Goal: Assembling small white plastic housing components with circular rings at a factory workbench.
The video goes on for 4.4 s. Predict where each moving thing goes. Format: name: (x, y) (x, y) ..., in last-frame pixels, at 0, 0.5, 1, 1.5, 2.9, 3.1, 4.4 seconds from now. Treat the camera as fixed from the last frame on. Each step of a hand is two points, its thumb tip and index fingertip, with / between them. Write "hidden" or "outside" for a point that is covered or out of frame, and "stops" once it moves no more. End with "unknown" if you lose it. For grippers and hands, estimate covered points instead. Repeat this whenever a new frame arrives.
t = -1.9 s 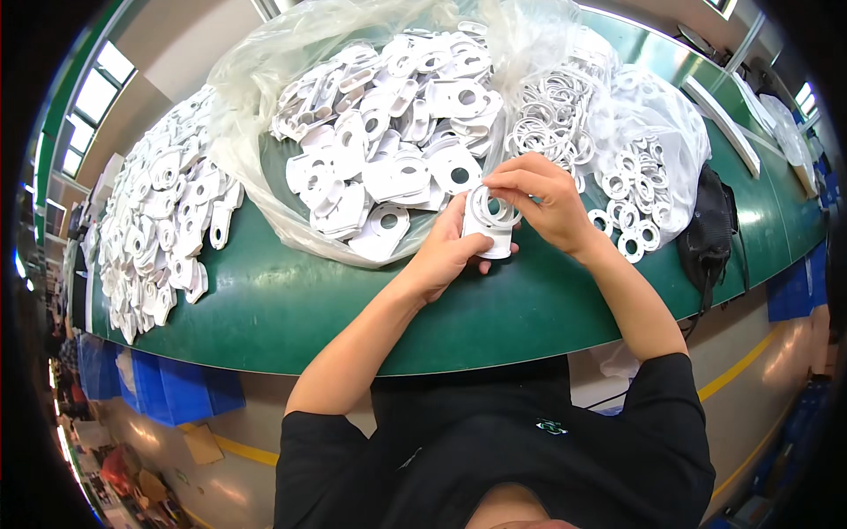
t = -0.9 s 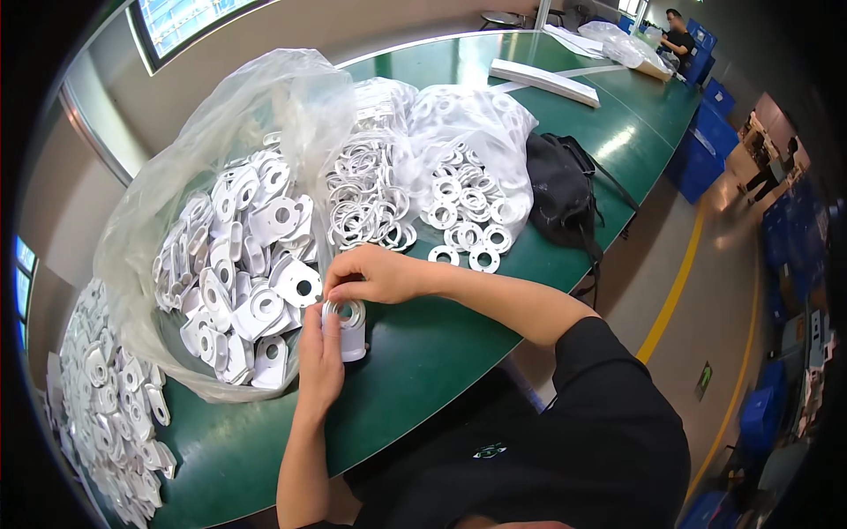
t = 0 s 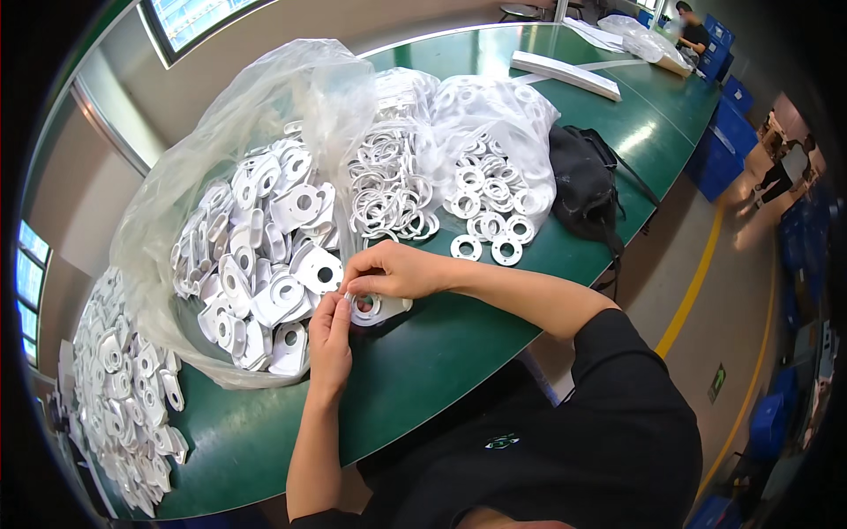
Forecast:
white plastic housing: (376, 307) (354, 306) (359, 293) hidden hidden hidden hidden
thin white plastic ring: (364, 304) (336, 291) (352, 277) hidden hidden hidden hidden
white plastic housing: hidden hidden hidden hidden (359, 304) (357, 302) (381, 310)
wide white plastic ring: hidden hidden hidden hidden (340, 287) (344, 287) (378, 293)
thin white plastic ring: hidden hidden hidden hidden hidden (376, 219) (378, 289)
left hand: (341, 299)/(354, 309) (337, 295)/(337, 292) (371, 307)/(350, 283) (154, 304)/(148, 307) (333, 284)/(355, 274) (340, 284)/(355, 274) (367, 321)/(383, 274)
right hand: (353, 291)/(349, 292) (347, 275)/(348, 274) (364, 285)/(361, 265) (373, 263)/(374, 259) (372, 290)/(362, 282) (379, 232)/(371, 219) (362, 283)/(369, 270)

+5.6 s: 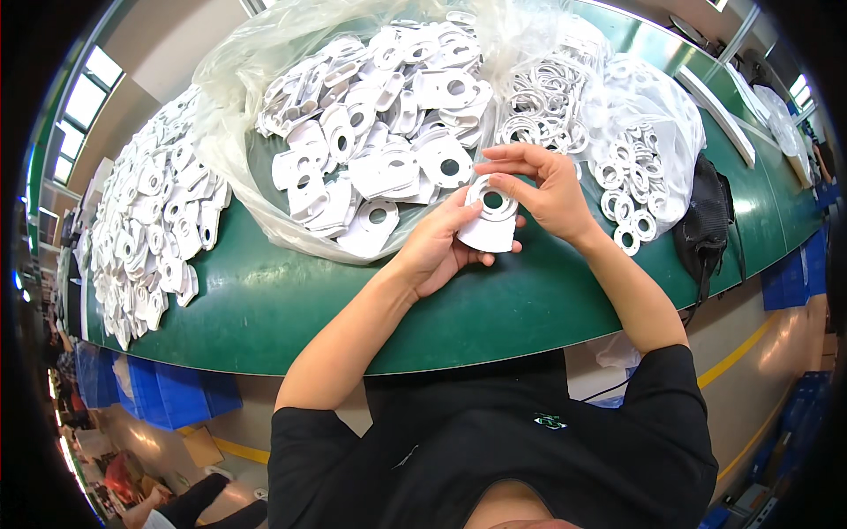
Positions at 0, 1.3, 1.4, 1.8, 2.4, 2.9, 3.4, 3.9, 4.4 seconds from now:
white plastic housing: (490, 218) (494, 194) (499, 199) (497, 221) (501, 204) (284, 96) hidden hidden hidden
wide white plastic ring: (492, 201) (481, 182) (487, 191) (484, 217) (501, 187) hidden hidden hidden hidden
thin white plastic ring: (494, 198) (481, 181) (487, 190) (484, 217) (500, 186) hidden hidden hidden hidden
white plastic housing: (384, 171) (384, 171) (384, 171) (384, 171) (384, 171) (384, 171) (382, 167) (443, 173) (473, 205)
wide white plastic ring: hidden hidden hidden hidden hidden hidden (629, 149) (599, 109) (473, 184)
left hand: (478, 197)/(498, 184) (477, 193)/(480, 182) (473, 190)/(483, 186) (472, 193)/(466, 210) (495, 223)/(476, 204) (288, 130)/(307, 117) (384, 174)/(366, 148) (437, 166)/(452, 161) (467, 180)/(485, 181)
right hand: (496, 181)/(487, 156) (503, 160)/(493, 171) (501, 166)/(494, 175) (491, 194)/(492, 195) (494, 185)/(507, 184) (558, 137)/(549, 142) (624, 156)/(632, 149) (600, 124)/(610, 119) (522, 150)/(520, 129)

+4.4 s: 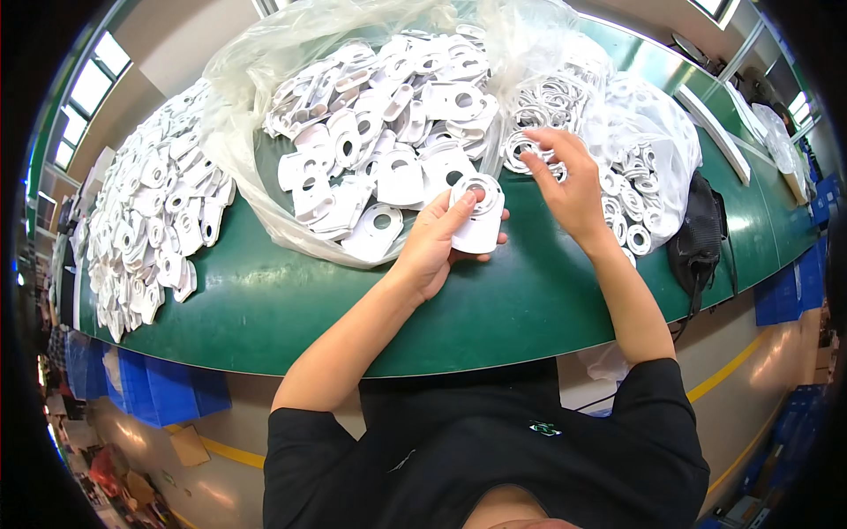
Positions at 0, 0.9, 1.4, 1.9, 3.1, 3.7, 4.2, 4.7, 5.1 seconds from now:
white plastic housing: (476, 214) (479, 217) (477, 211) (474, 209) (490, 247) (471, 200) (483, 215) (490, 223) (484, 210)
wide white plastic ring: (476, 194) (481, 201) (478, 195) (475, 193) (490, 228) (465, 185) (475, 204) (487, 213) (476, 201)
thin white plastic ring: hidden (535, 152) (520, 166) (476, 191) (490, 228) (465, 185) (475, 204) (487, 213) (476, 201)
left hand: (472, 191)/(488, 192) (484, 225)/(488, 202) (474, 225)/(485, 196) (467, 213)/(479, 190) (478, 217)/(477, 228) (470, 207)/(463, 199) (456, 183)/(475, 198) (473, 198)/(465, 210) (460, 187)/(466, 196)
right hand: (524, 163)/(524, 144) (543, 150)/(548, 149) (527, 168)/(522, 159) (510, 212)/(494, 207) (494, 208)/(503, 208) (491, 179)/(485, 174) (489, 185)/(481, 185) (492, 193)/(489, 194) (484, 198)/(488, 185)

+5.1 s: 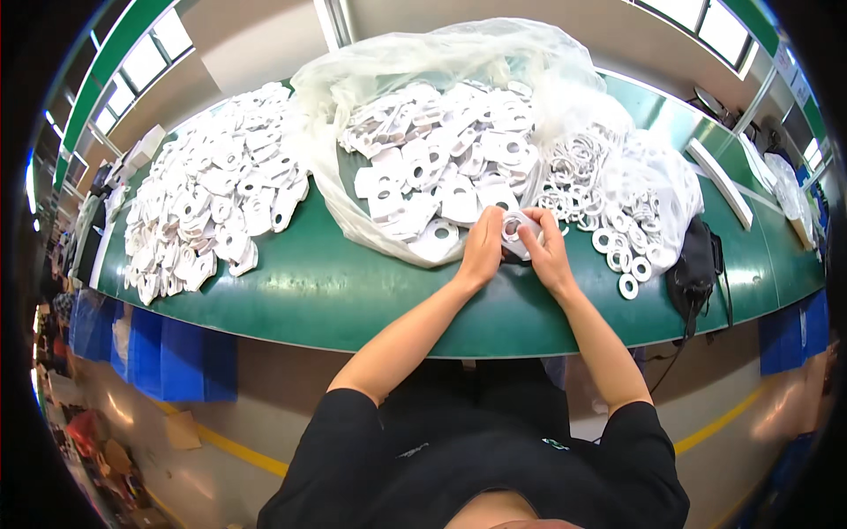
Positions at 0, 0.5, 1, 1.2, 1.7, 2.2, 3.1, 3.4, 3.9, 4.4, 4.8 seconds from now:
white plastic housing: (519, 233) (518, 229) (487, 233) (330, 125) hidden hidden hidden hidden hidden hidden hidden
wide white plastic ring: (512, 227) (511, 221) (486, 219) hidden hidden hidden hidden hidden hidden hidden hidden
thin white plastic ring: (512, 227) (511, 221) (486, 219) hidden hidden hidden hidden hidden hidden hidden hidden
white plastic housing: hidden hidden hidden (410, 213) (408, 207) (492, 194) (516, 230) (518, 242) (497, 215) (501, 222) (509, 234)
wide white plastic ring: hidden hidden hidden (602, 239) (591, 205) (537, 201) (550, 213) (525, 229) (493, 203) (499, 208) (511, 221)
thin white plastic ring: hidden hidden hidden hidden hidden hidden hidden hidden (541, 223) (541, 191) (535, 222)
left hand: (501, 215)/(503, 224) (520, 247)/(512, 223) (476, 236)/(480, 204) (334, 135)/(301, 133) (407, 230)/(401, 199) (473, 180)/(482, 187) (507, 222)/(514, 214) (514, 226)/(519, 220) (493, 207)/(498, 195) (502, 217)/(499, 197) (515, 245)/(515, 217)
right hand: (519, 225)/(522, 216) (516, 232)/(522, 220) (549, 231)/(554, 244) (600, 236)/(605, 225) (586, 203)/(589, 199) (538, 197)/(533, 192) (549, 206)/(547, 207) (526, 215)/(523, 205) (543, 216)/(545, 208) (557, 193)/(557, 184) (536, 210)/(530, 200)

